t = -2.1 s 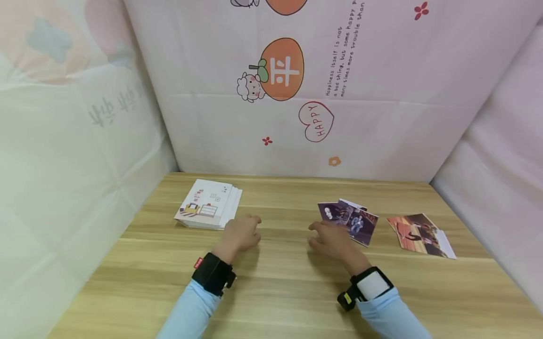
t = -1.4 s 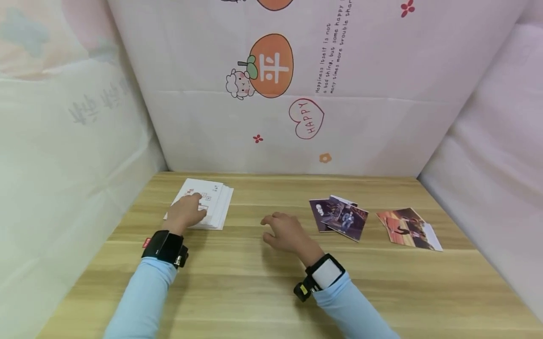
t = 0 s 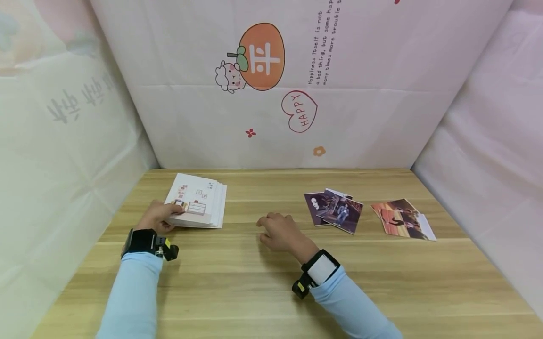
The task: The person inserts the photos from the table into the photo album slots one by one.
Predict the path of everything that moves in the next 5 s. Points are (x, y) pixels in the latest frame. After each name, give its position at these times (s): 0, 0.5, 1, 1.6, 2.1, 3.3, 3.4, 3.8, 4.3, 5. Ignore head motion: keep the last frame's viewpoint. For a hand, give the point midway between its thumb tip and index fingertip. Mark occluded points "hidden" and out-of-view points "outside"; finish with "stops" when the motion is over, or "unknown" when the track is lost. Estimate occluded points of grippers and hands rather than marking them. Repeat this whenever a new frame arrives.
white photo album: (195, 201) (196, 199) (208, 190) (237, 200) (259, 217) (286, 246) (285, 246) (286, 252) stops
left hand: (185, 210) (186, 204) (200, 197) (228, 207) (248, 224) (273, 252) (272, 253) (270, 261) (271, 260) (287, 272)
right hand: (264, 230) (264, 231) (268, 227) (287, 227) (305, 235) (334, 249) (334, 249) (332, 250) (331, 253) (325, 266)

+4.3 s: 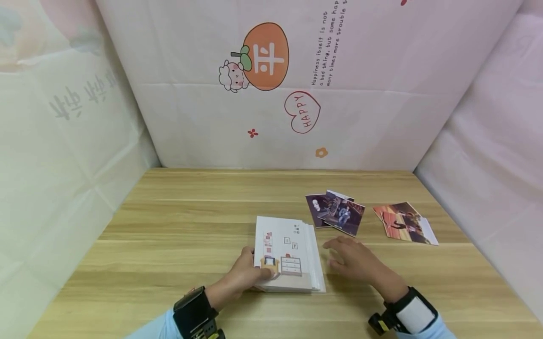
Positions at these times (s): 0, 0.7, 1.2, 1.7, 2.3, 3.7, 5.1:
left hand: (271, 261) (288, 274) (283, 285) (282, 282) (297, 278) (312, 280) (299, 265)
right hand: (332, 255) (326, 269) (321, 274) unknown

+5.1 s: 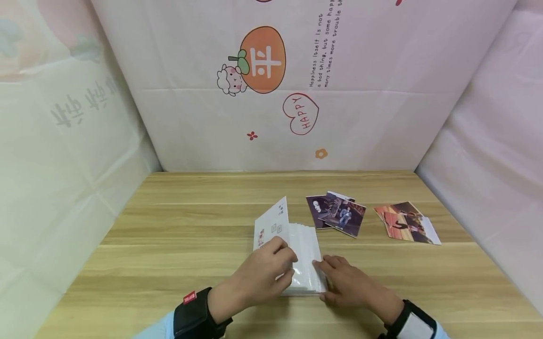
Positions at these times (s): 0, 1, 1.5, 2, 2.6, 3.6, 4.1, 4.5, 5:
white photo album: (287, 254) (278, 256) (272, 255) (268, 255) stops
left hand: (298, 266) (242, 240) (224, 242) (210, 253) (210, 274) (215, 279) (216, 280) (232, 264) (264, 282)

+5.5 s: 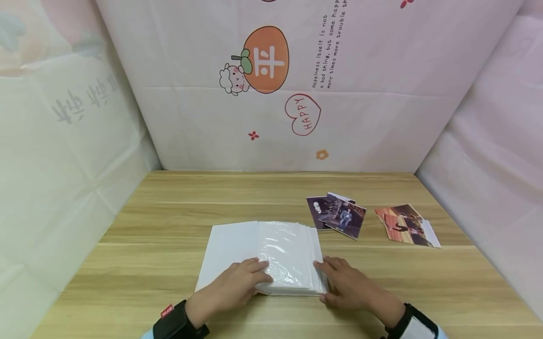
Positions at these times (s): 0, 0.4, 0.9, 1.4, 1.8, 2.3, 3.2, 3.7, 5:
dark purple photo of a figure in blue: (344, 218) (344, 218) (344, 218) (343, 218) (344, 216) (345, 217) (346, 219) (346, 218) (322, 199)
right hand: (323, 280) (324, 279) (345, 244) (361, 222) (364, 213) (361, 213) (364, 215) (365, 207) (342, 190)

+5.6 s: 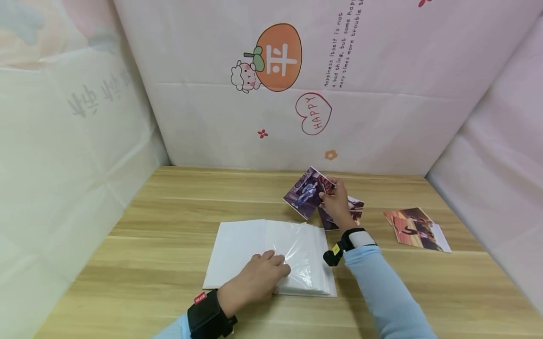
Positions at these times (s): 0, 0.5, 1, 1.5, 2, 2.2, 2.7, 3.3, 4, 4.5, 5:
dark purple photo of a figure in blue: (309, 193) (301, 198) (296, 203) (294, 206) (294, 208) (294, 210) (292, 217) (292, 222) (291, 230) (288, 237) (287, 246)
right hand: (329, 186) (320, 190) (314, 193) (311, 194) (310, 196) (309, 197) (305, 202) (304, 206) (303, 211) (299, 219) (299, 225)

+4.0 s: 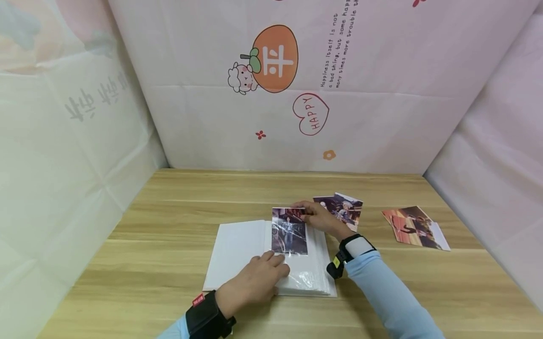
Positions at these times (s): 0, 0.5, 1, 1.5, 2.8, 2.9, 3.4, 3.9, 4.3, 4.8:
dark purple photo of a figure in blue: (289, 231) (287, 237) (286, 246) (285, 251) stops
right hand: (301, 212) (298, 220) (298, 226) (296, 231) (303, 223) (306, 225) (316, 245) (321, 266) stops

